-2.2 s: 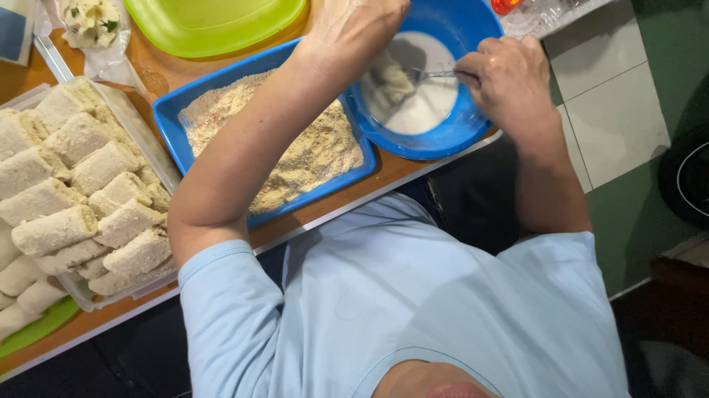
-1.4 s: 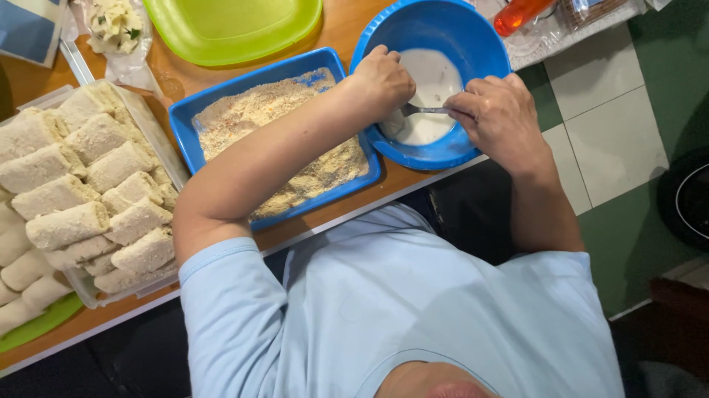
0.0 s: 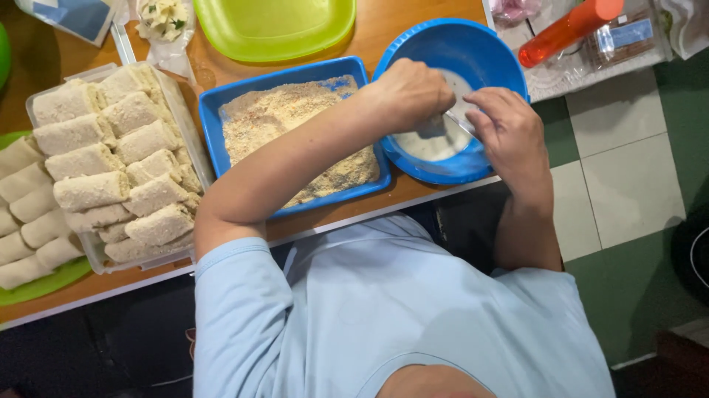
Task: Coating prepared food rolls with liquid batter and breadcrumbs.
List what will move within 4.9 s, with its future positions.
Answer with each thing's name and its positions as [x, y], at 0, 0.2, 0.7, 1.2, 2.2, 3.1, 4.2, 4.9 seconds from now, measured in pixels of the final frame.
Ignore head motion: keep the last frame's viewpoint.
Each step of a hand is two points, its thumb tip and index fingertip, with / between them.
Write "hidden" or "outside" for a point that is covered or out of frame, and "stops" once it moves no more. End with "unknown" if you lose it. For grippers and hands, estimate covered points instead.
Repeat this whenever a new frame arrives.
pale filled food roll: [432, 124] [445, 112] [452, 108] [453, 108] [379, 98] [305, 143] [295, 146] [294, 157]
metal fork: [461, 124] hidden hidden hidden hidden [463, 148] stops
left hand: [430, 116]/[432, 108] [435, 101]/[451, 95] [452, 103]/[449, 91] [447, 91]/[458, 80] [367, 100]/[366, 70] [294, 155]/[275, 137] [263, 176]/[263, 158] [289, 168]/[281, 139]
right hand: [469, 114]/[469, 101] [442, 136]/[459, 92] [442, 123]/[453, 99] [442, 119]/[452, 103] [391, 118]/[402, 96] [324, 166]/[321, 134] [342, 152]/[334, 143] [307, 163]/[290, 154]

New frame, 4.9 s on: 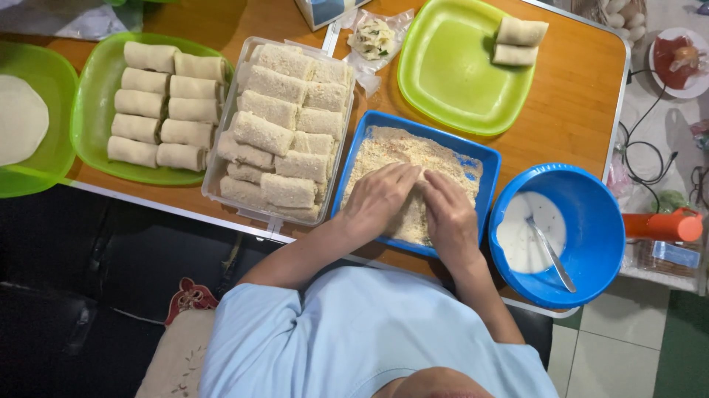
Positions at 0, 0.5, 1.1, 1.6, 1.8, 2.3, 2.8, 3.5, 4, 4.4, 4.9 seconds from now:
left hand: [402, 189]/[416, 165] [393, 197]/[403, 163] [409, 193]/[403, 153] [386, 214]/[396, 151] [389, 214]/[406, 157] [378, 225]/[376, 176] [377, 212]/[380, 178] [395, 196]/[411, 163] [395, 205]/[412, 171] [388, 208]/[401, 167] [381, 218]/[378, 171]
right hand: [425, 194]/[420, 180] [409, 213]/[417, 174] [421, 189]/[429, 167] [412, 213]/[431, 165] [415, 207]/[434, 164] [414, 236]/[437, 212] [403, 226]/[401, 208] [423, 201]/[424, 170] [401, 216]/[418, 173] [394, 220]/[432, 171] [416, 226]/[436, 189]

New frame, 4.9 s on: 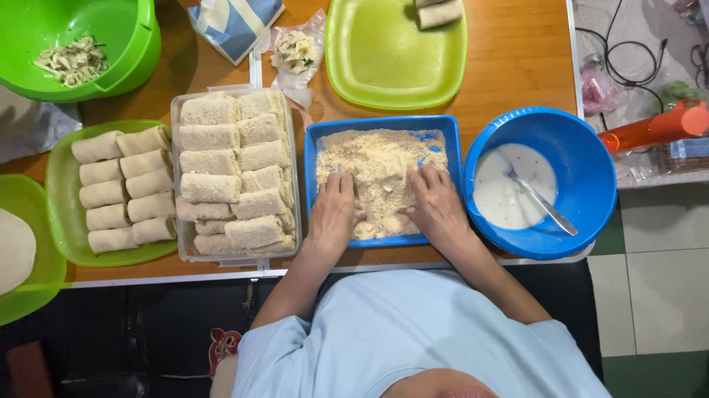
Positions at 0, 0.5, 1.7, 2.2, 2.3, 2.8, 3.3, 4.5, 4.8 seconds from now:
left hand: [366, 219]/[347, 175] [352, 234]/[347, 183] [347, 190]/[358, 159] [347, 189]/[355, 155] [348, 188]/[348, 152] [368, 223]/[341, 166] [361, 238]/[347, 186] [356, 194]/[364, 162] [358, 194]/[363, 156]
right hand: [402, 215]/[408, 172] [406, 233]/[412, 184] [377, 212]/[372, 166] [372, 216]/[371, 166] [371, 215]/[370, 167] [402, 223]/[414, 172] [402, 234]/[402, 197] [383, 206]/[375, 169] [381, 214]/[371, 169]

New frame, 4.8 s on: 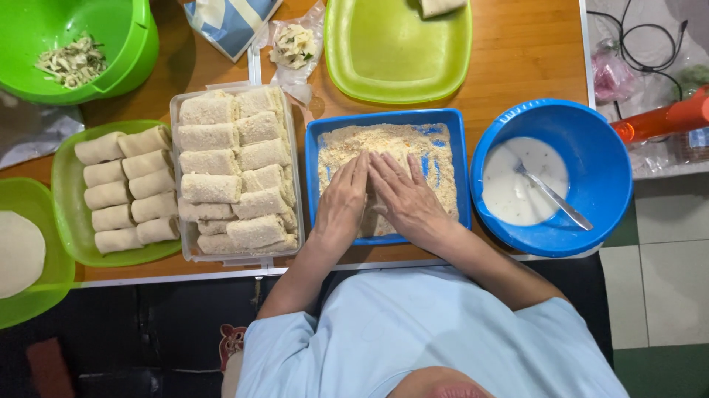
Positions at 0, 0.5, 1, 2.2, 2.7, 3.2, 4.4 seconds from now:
left hand: [358, 190]/[361, 151] [368, 215]/[352, 155] [364, 216]/[345, 155] [349, 182]/[338, 141] [351, 181]/[341, 143] [358, 184]/[341, 150] [378, 187]/[367, 173]
right hand: [382, 210]/[370, 164] [390, 211]/[393, 168] [394, 226]/[380, 195] [372, 203]/[360, 171] [370, 208]/[358, 170] [389, 178]/[406, 137] [383, 178]/[397, 181]

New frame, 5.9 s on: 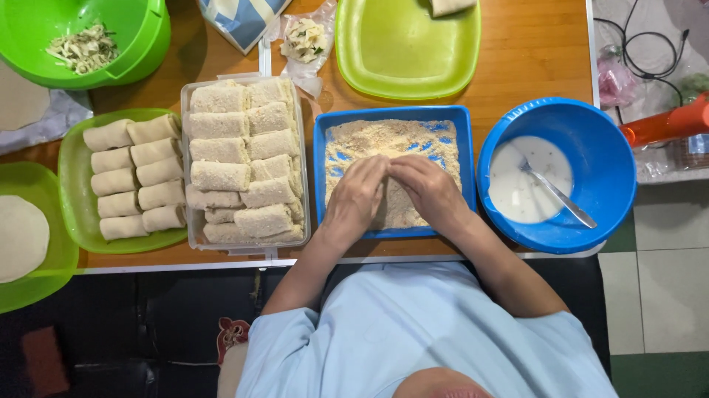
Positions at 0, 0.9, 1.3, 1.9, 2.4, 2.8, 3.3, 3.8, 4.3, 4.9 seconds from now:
left hand: [379, 184]/[383, 155] [382, 191]/[381, 150] [386, 203]/[380, 150] [384, 204]/[381, 153] [379, 207]/[378, 154] [379, 209]/[377, 154] [368, 205]/[376, 157] [368, 191]/[370, 150] [358, 185]/[374, 157] [388, 213]/[385, 155]
right hand: [397, 181]/[391, 165] [393, 217]/[388, 173] [387, 218]/[383, 173] [387, 217]/[380, 175] [387, 217]/[377, 176] [386, 215]/[377, 177] [403, 215]/[398, 153] [422, 193]/[410, 143] [425, 184]/[410, 151] [413, 218]/[422, 156]

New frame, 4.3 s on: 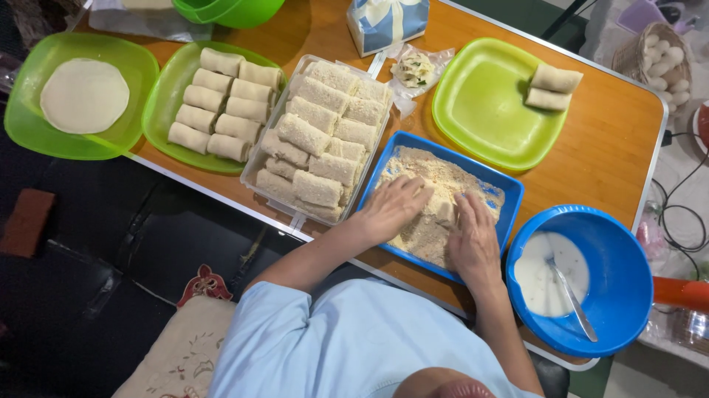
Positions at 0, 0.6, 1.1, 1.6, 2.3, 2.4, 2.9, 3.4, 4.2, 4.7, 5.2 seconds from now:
pale filled food roll: [442, 208] [442, 212] [439, 210] [439, 207] [438, 216] [437, 216] [438, 215] [445, 204] [430, 204] [426, 206] [438, 207]
left hand: [399, 203]/[425, 186] [412, 240]/[436, 189] [401, 211]/[412, 192] [419, 204]/[428, 196] [418, 218]/[433, 192] [419, 219]/[431, 193] [420, 216]/[438, 195] [425, 207]/[424, 189] [392, 226]/[407, 201] [416, 212]/[429, 182] [400, 235]/[415, 182]
right hand: [457, 230]/[459, 195] [433, 254]/[468, 204] [458, 235]/[461, 215] [447, 221]/[449, 209] [437, 237]/[460, 194] [438, 235]/[461, 196] [442, 238]/[452, 203] [452, 230]/[464, 215] [441, 218]/[442, 207] [426, 232]/[436, 195] [428, 259]/[430, 226]

